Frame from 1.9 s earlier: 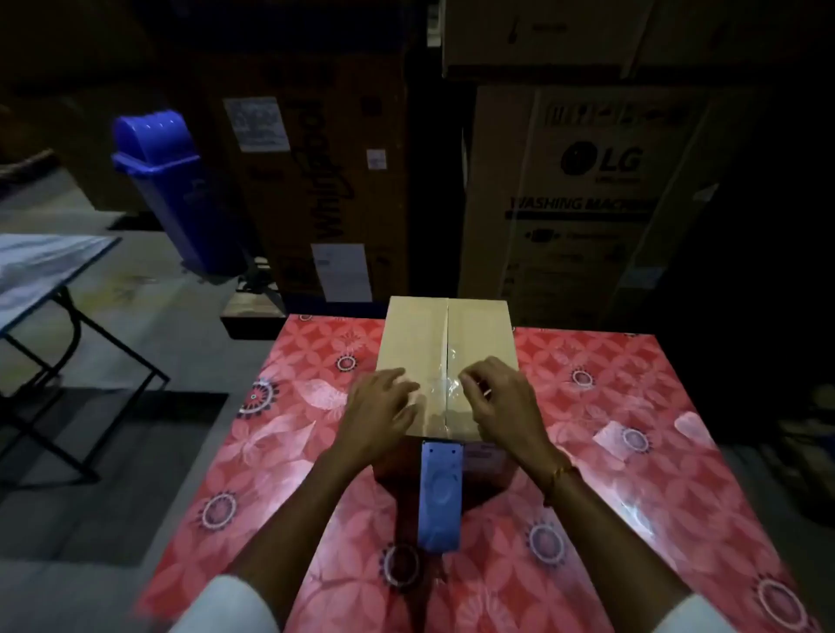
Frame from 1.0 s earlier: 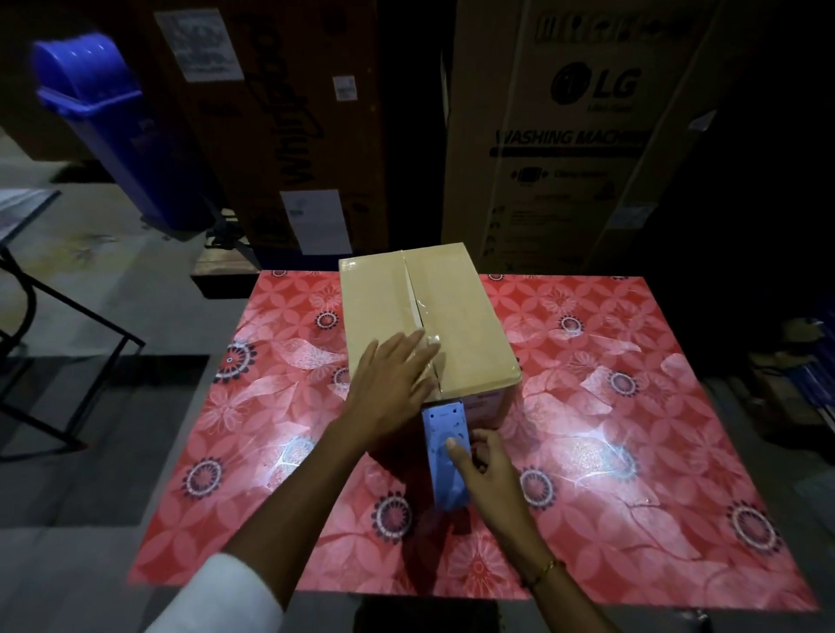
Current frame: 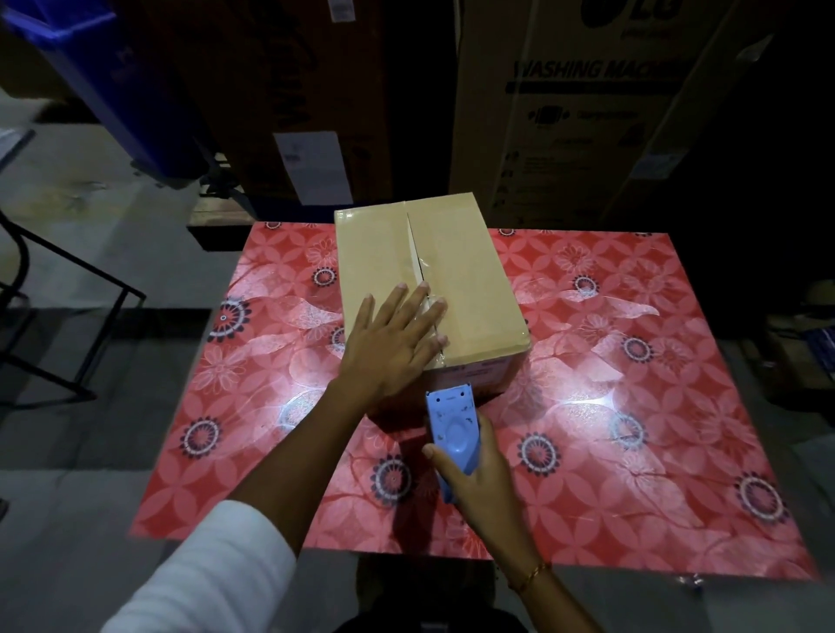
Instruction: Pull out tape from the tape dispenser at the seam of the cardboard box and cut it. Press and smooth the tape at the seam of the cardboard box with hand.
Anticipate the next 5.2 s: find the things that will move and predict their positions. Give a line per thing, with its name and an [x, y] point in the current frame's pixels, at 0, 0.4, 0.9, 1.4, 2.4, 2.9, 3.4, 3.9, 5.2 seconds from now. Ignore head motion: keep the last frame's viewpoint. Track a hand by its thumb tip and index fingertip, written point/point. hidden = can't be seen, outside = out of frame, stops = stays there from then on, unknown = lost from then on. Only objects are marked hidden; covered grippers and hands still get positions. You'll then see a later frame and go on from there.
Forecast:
blue tape dispenser with clear tape roll: [454, 437] [461, 464] [457, 453] [464, 500] [579, 451] [589, 443] [574, 453] stops
left hand: [439, 334]/[440, 294] [440, 334]/[440, 294] [453, 349]/[440, 295] [454, 350]/[441, 295] [548, 455]/[544, 450] [549, 444]/[548, 437] [419, 412]/[418, 398] [424, 363]/[392, 316] [385, 382]/[387, 317]
right hand: [426, 448]/[456, 407] [436, 468]/[460, 439] [435, 436]/[453, 445] [430, 460]/[447, 480] [586, 425]/[571, 434] [592, 412]/[582, 418] [483, 387]/[481, 376] [446, 364]/[459, 330] [423, 365]/[450, 322]

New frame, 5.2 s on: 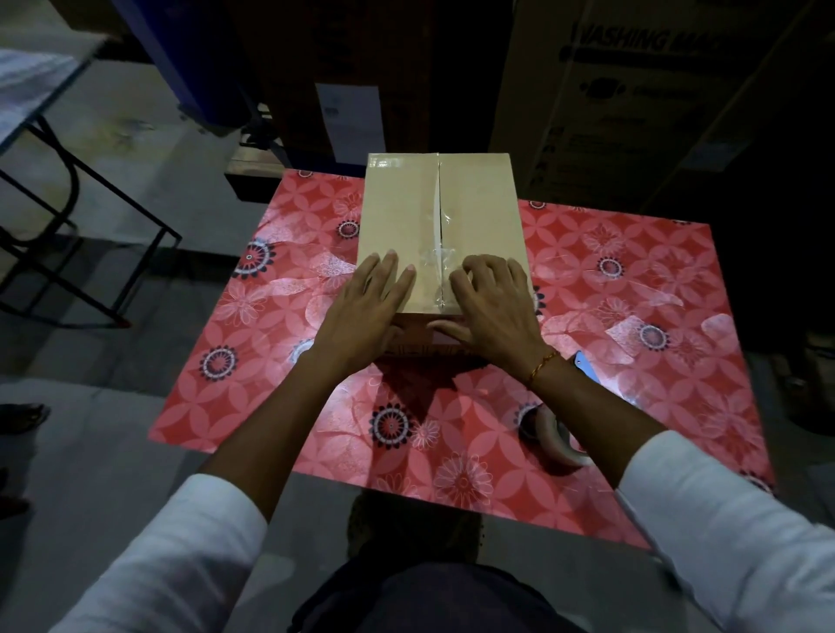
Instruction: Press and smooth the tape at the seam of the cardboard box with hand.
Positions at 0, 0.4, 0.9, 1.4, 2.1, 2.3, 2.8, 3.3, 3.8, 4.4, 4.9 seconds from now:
blue tape dispenser with clear tape roll: [561, 424] [561, 424] [561, 424] [561, 424] [561, 424] [561, 424] [561, 424] [561, 424] [561, 424] [583, 416] [581, 355]
small brown cardboard box: [441, 245] [442, 245] [442, 245] [442, 244] [442, 244] [442, 244] [441, 243] [442, 239] [439, 227] stops
left hand: [394, 333]/[403, 270] [390, 332]/[403, 269] [391, 332]/[404, 267] [427, 332]/[404, 271] [429, 320]/[404, 269] [435, 329]/[406, 269] [414, 340]/[401, 274] [403, 330]/[402, 265] [399, 301]/[408, 249] [525, 378]/[530, 370] [529, 279]/[538, 277]
right hand: [431, 319]/[464, 282] [424, 319]/[462, 282] [424, 325]/[461, 281] [449, 332]/[463, 282] [447, 314]/[463, 284] [460, 319]/[461, 280] [470, 339]/[462, 284] [468, 328]/[460, 278] [459, 295]/[459, 264] [583, 413]/[594, 383] [582, 347]/[579, 336]

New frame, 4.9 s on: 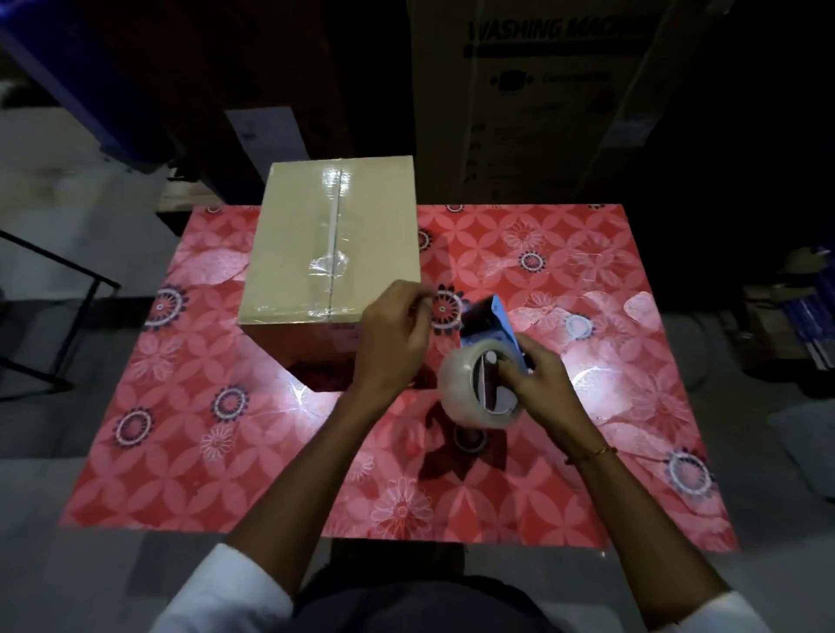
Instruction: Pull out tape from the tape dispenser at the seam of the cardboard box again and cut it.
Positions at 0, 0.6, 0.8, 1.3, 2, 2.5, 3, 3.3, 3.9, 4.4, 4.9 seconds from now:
blue tape dispenser with clear tape roll: [483, 369] [283, 247] [262, 241] [285, 230] [310, 256] [306, 252] [307, 244] [320, 244] [320, 250] [316, 241] [316, 241]
left hand: [421, 299]/[431, 295] [287, 204]/[288, 190] [279, 197]/[278, 181] [293, 186]/[296, 187] [326, 228]/[334, 212] [325, 230]/[333, 212] [325, 223]/[339, 209] [325, 204]/[340, 208] [335, 216]/[345, 214] [322, 209]/[325, 212] [320, 204]/[320, 209]
right hand: [492, 357]/[487, 346] [334, 243]/[326, 231] [318, 246]/[313, 233] [351, 219]/[339, 186] [327, 214]/[334, 221] [321, 205]/[327, 210] [322, 188]/[328, 195] [338, 191]/[340, 199] [335, 192]/[338, 197] [334, 188]/[341, 194] [346, 196]/[339, 195]

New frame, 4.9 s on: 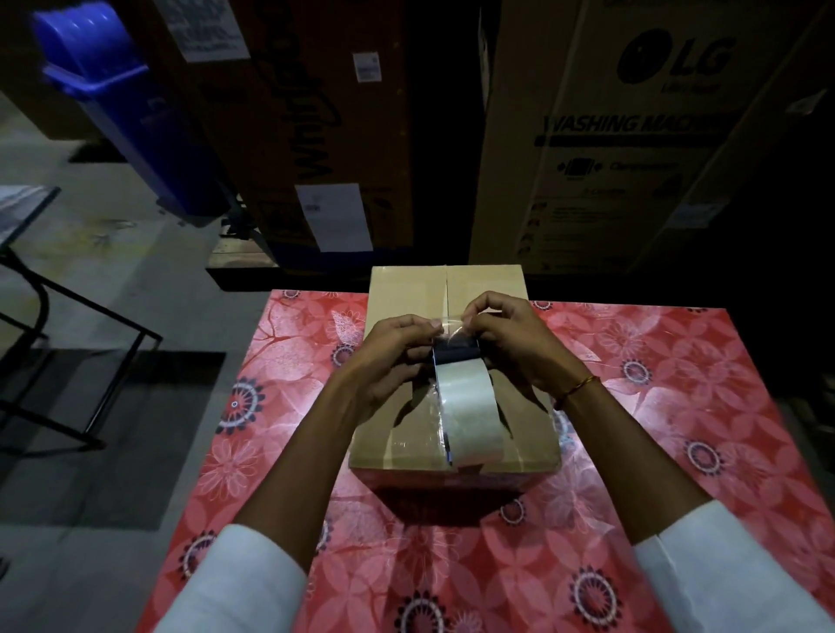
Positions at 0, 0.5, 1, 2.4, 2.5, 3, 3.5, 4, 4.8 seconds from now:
left hand: [440, 330]/[441, 335] [437, 330]/[433, 326] [428, 339]/[433, 332] [432, 319]/[437, 329] [433, 317]/[437, 329] [431, 315]/[438, 326] [444, 315]/[441, 332] [437, 324]/[439, 331] [451, 314]/[452, 329]
right hand: [470, 323]/[464, 322] [466, 319]/[462, 311] [465, 319]/[460, 314] [478, 295]/[462, 306] [466, 295]/[457, 313] [446, 310]/[447, 329] [460, 314]/[447, 323] [453, 325]/[456, 333] [461, 307]/[454, 321]

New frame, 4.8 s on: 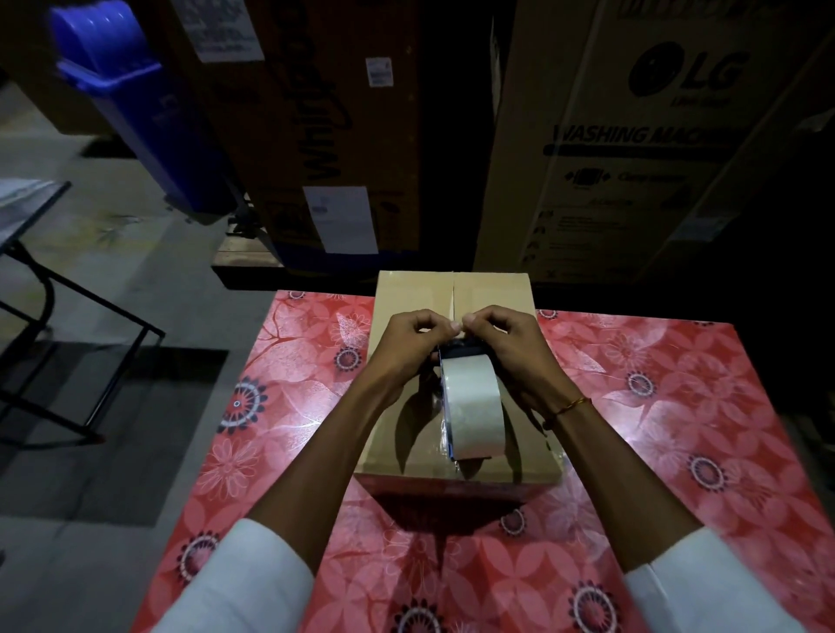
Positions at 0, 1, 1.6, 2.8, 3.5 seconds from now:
blue tape dispenser with clear tape roll: [471, 398] [470, 397] [468, 400] [736, 572] [716, 574]
left hand: [457, 321]/[457, 336] [451, 317]/[454, 329] [434, 320]/[439, 332] [740, 517]/[750, 508] [694, 537]/[707, 517]
right hand: [468, 315]/[460, 329] [469, 317]/[461, 331] [479, 381]/[472, 356] [743, 548]/[760, 517] [730, 562]/[738, 531]

